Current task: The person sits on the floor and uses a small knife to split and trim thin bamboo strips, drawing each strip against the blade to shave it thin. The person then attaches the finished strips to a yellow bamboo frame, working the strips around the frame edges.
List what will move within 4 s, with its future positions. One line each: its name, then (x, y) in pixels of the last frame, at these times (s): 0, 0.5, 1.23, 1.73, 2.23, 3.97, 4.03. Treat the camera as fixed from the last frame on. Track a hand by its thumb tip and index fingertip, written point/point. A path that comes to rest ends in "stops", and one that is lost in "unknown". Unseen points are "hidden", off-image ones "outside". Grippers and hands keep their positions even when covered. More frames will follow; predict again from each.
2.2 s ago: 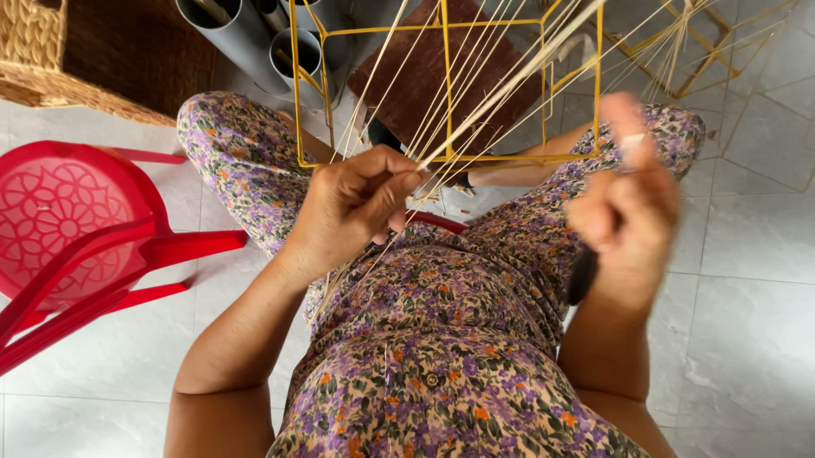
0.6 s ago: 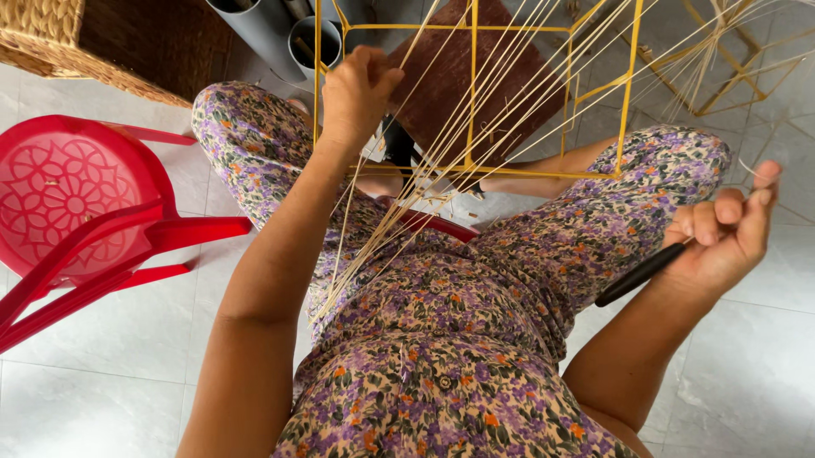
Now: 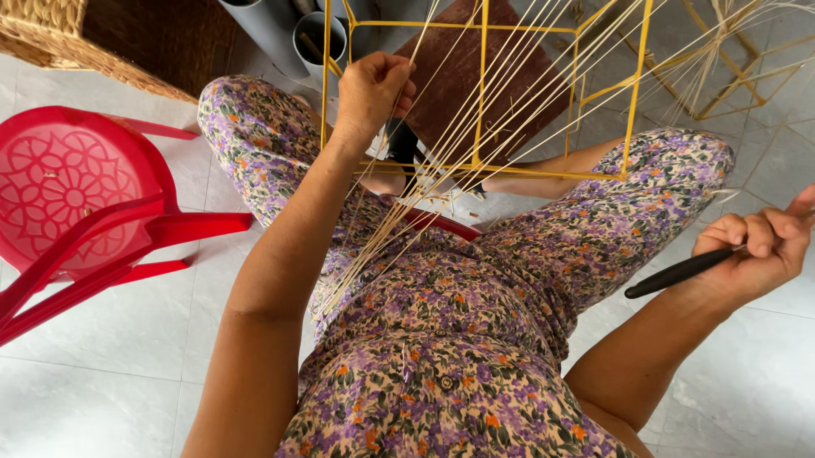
black-handled knife: (719, 256) (704, 243) (453, 87) outside hidden hidden hidden
bunch of thin bamboo strips: (466, 125) (466, 125) (466, 125) (466, 125) (466, 125) hidden (553, 13)
yellow box-shaped frame: (481, 70) (481, 70) (481, 70) (465, 109) (454, 122) (468, 73) (466, 72)
left hand: (414, 56)/(417, 60) (393, 83)/(376, 52) (439, 124)/(460, 124) outside outside unknown
right hand: (801, 216)/(814, 197) (785, 202)/(787, 193) (592, 124)/(597, 91) (641, 202)/(641, 190) (628, 204)/(624, 193) (622, 140)/(615, 120) (625, 147)/(620, 127)

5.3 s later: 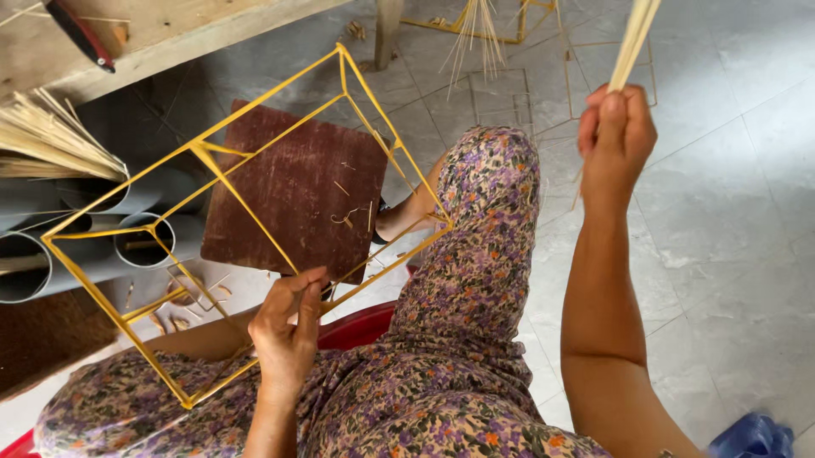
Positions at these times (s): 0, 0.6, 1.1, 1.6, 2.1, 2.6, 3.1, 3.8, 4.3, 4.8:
bunch of thin bamboo strips: (630, 51) (545, 86) (542, 131) (547, 150) (555, 133) (555, 133) (519, 107) (516, 88) (484, 76) (484, 76)
yellow box-shaped frame: (255, 216) (253, 220) (249, 221) (246, 218) (251, 213) (251, 214) (248, 216) (252, 219) (288, 193) (290, 195)
left hand: (314, 284)/(316, 271) (314, 286)/(316, 279) (312, 285)/(315, 289) (316, 286)/(318, 284) (314, 286)/(316, 286) (256, 327)/(258, 320) (248, 338)/(248, 326) (180, 366)/(161, 359) (189, 345)/(161, 326) (188, 349)/(134, 342)
right hand: (610, 91)/(587, 105) (539, 120)/(523, 135) (542, 209)/(533, 204) (543, 207)/(530, 214) (551, 127)/(582, 100) (509, 103)/(544, 80) (491, 88)/(500, 100) (494, 88)/(514, 79) (515, 148)/(516, 129) (459, 171)/(452, 131)

